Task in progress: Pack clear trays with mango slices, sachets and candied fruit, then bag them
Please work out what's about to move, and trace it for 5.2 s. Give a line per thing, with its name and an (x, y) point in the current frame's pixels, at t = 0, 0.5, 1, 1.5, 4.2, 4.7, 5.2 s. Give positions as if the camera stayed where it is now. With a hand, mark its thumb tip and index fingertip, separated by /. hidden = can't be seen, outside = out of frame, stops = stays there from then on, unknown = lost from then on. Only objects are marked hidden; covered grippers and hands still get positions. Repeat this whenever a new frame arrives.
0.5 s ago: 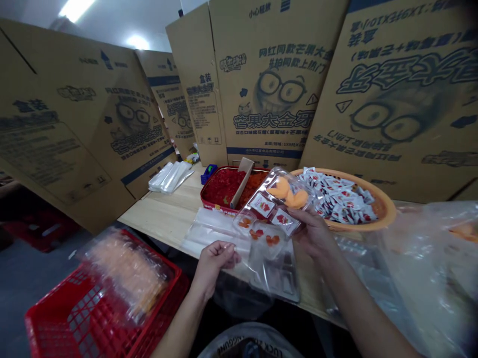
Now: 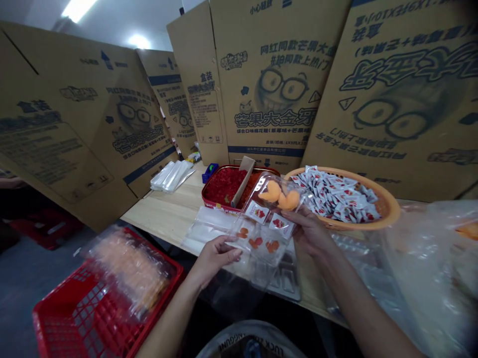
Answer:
filled clear snack tray: (269, 219) (255, 232) (252, 248) (244, 254) hidden hidden hidden
small clear plastic bag: (252, 261) (241, 276) (245, 285) (238, 288) hidden hidden hidden
clear compartment tray: hidden hidden hidden hidden hidden (367, 287) (338, 290)
left hand: (240, 251)/(240, 241) (240, 237)/(242, 232) (239, 243)/(240, 233) (234, 245)/(239, 238) unknown
right hand: (282, 212)/(282, 203) (266, 220)/(261, 207) (267, 225)/(269, 206) (258, 220)/(262, 213) unknown

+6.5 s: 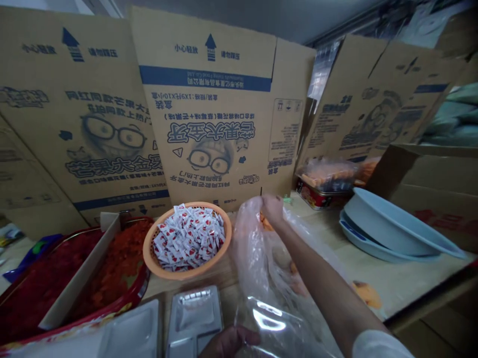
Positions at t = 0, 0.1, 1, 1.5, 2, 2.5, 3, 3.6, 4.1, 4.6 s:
clear compartment tray: hidden hidden (251, 357) outside (279, 355) outside outside outside outside outside
large plastic bag of mango slices: (288, 273) (291, 265) (283, 290) (284, 270) stops
orange mango slice: hidden hidden hidden (265, 253) (254, 297) (249, 320) (224, 334) (115, 340) (88, 339) (87, 332)
orange mango slice: hidden hidden hidden hidden hidden (257, 253) (244, 324) (139, 324) (113, 321) (109, 316)
right hand: (265, 201)/(260, 202) (271, 189)/(266, 190) (311, 267)/(308, 272) (268, 249)/(262, 246) (260, 295)/(261, 295) (257, 248)/(257, 246) (260, 342)/(247, 333) (179, 266)/(180, 265) (171, 252)/(175, 251) (158, 273)/(155, 281)

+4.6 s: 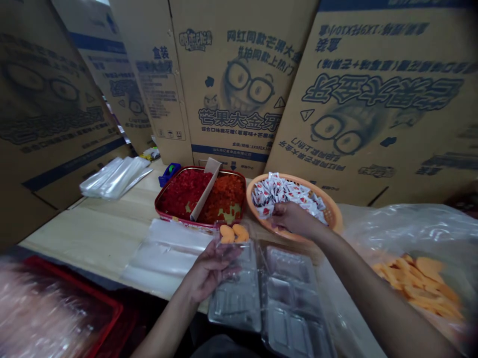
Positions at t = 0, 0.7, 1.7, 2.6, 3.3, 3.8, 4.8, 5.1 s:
clear compartment tray: (235, 264) (230, 267) (200, 263) (149, 246) (146, 238) (145, 242) (153, 239) (155, 236)
orange mango slice: (227, 235) (219, 238) (179, 244) (126, 242) (125, 231) (124, 233) (127, 233) (130, 231)
orange mango slice: (240, 233) (234, 235) (193, 235) (139, 230) (137, 221) (137, 223) (141, 222) (144, 221)
white and red sachet: (266, 211) (221, 261) (188, 267) (136, 256) (137, 243) (136, 246) (139, 245) (141, 244)
white and red sachet: hidden hidden (208, 250) (153, 240) (150, 230) (149, 232) (155, 229) (159, 229)
red candied fruit piece: hidden hidden hidden hidden (152, 231) (155, 245) (162, 244) (165, 244)
left hand: (227, 266)/(224, 235) (215, 279)/(217, 237) (188, 286)/(176, 244) (133, 271)/(122, 244) (138, 253)/(126, 233) (137, 257)/(127, 235) (141, 254)/(130, 235) (143, 254)/(132, 234)
right hand: (272, 221)/(267, 226) (267, 213)/(266, 211) (213, 250)/(216, 260) (187, 218)/(182, 219) (151, 235)/(145, 233) (155, 236)/(147, 232) unknown

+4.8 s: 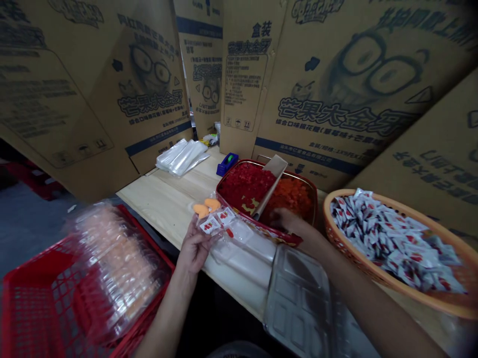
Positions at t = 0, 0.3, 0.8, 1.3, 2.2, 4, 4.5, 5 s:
clear compartment tray: (222, 225) (224, 223) (226, 223) (225, 223) (222, 226) hidden hidden (243, 244)
orange mango slice: (201, 211) (203, 210) (205, 211) (205, 210) (203, 212) hidden hidden (225, 223)
orange mango slice: (213, 205) (215, 205) (216, 204) (217, 205) (215, 207) hidden hidden (240, 218)
white and red sachet: (209, 226) (211, 226) (213, 226) (213, 225) (212, 226) hidden hidden (229, 244)
white and red sachet: (225, 216) (227, 216) (229, 216) (229, 217) (228, 217) hidden hidden (250, 235)
red candied fruit piece: (230, 233) (232, 233) (234, 234) (234, 234) hidden hidden hidden (253, 257)
orange candied fruit piece: hidden (274, 207) (243, 229) (244, 229) hidden hidden hidden (267, 254)
orange candied fruit piece: hidden hidden hidden hidden (226, 251) hidden hidden (240, 275)

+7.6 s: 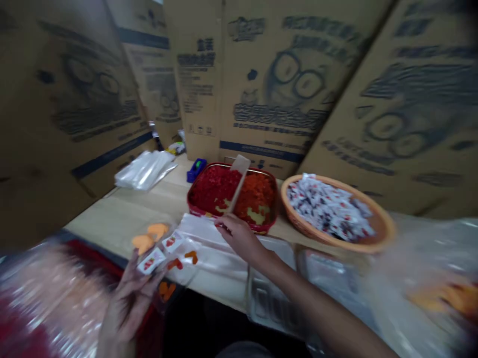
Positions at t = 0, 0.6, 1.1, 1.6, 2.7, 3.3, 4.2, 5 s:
clear compartment tray: (164, 259) (213, 261) (256, 264) (227, 289) (214, 289) (228, 299) (321, 297) (324, 296)
clear tray lid: hidden hidden (396, 339) (353, 316) (282, 293) (233, 292) (321, 293) (324, 293)
small clear plastic bag: hidden hidden hidden hidden hidden hidden (213, 254) (246, 241)
orange mango slice: (142, 243) (197, 239) (244, 235) (210, 255) (198, 258) (210, 266) (310, 238) (320, 240)
orange mango slice: (157, 232) (210, 231) (257, 230) (225, 250) (212, 253) (251, 252) (334, 249) (343, 253)
white and red sachet: (150, 263) (200, 260) (244, 259) (211, 285) (202, 284) (215, 296) (305, 271) (310, 270)
white and red sachet: (171, 244) (220, 248) (265, 252) (235, 274) (223, 274) (260, 279) (341, 290) (344, 293)
red candied fruit piece: (175, 265) (220, 271) (262, 278) (234, 307) (222, 304) (256, 310) (326, 322) (325, 325)
orange candied fruit piece: (192, 257) (237, 269) (280, 282) (255, 311) (239, 307) (251, 324) (351, 348) (348, 345)
orange candied fruit piece: (167, 290) (211, 297) (251, 304) (221, 336) (209, 329) (222, 345) (298, 321) (296, 315)
right hand: (221, 228)/(215, 229) outside outside (299, 258)/(298, 243) (275, 228)/(274, 240) (204, 235)/(211, 231) (332, 270)/(331, 256) (340, 271)/(332, 260)

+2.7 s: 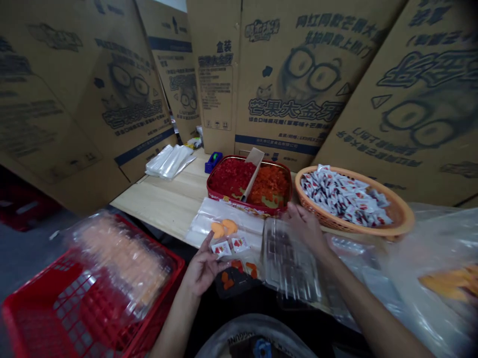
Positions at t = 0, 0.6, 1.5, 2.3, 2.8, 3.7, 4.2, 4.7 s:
clear compartment tray: (231, 254) (243, 262) (324, 259) (327, 258) (309, 262) (366, 191) (369, 193) (365, 192)
clear tray lid: (290, 259) (247, 258) (325, 256) (327, 255) (309, 259) (374, 189) stops
small clear plastic bag: hidden hidden (229, 231) (260, 215) (273, 228) (304, 257) (306, 258) (301, 257)
orange mango slice: (217, 230) (228, 235) (317, 213) (326, 215) (302, 220) (386, 167) (394, 176) (388, 175)
orange mango slice: (229, 227) (263, 225) (338, 222) (347, 224) (323, 226) (411, 184) (414, 191) (410, 190)
white and red sachet: (221, 250) (232, 257) (312, 240) (316, 238) (294, 252) (348, 175) stops
white and red sachet: (239, 244) (271, 247) (343, 254) (345, 256) (327, 262) (367, 201) (371, 204) (365, 203)
red candied fruit piece: (238, 266) (266, 269) (327, 278) (326, 279) (311, 288) (324, 201) stops
orange candied fruit piece: (252, 268) (262, 278) (347, 296) (345, 293) (332, 303) (336, 218) stops
orange candied fruit piece: (227, 281) (239, 291) (303, 277) (301, 271) (289, 292) (311, 189) (317, 189) (315, 190)
left hand: (217, 255)/(213, 231) (233, 259)/(227, 234) (235, 225)/(239, 223) (247, 217)/(246, 219) unknown
right hand: (286, 206)/(284, 219) (222, 213)/(228, 211) (335, 238)/(336, 228) (342, 238)/(336, 231) (321, 240)/(316, 232) (394, 188)/(390, 185) (396, 195)/(393, 192) (393, 196)/(389, 190)

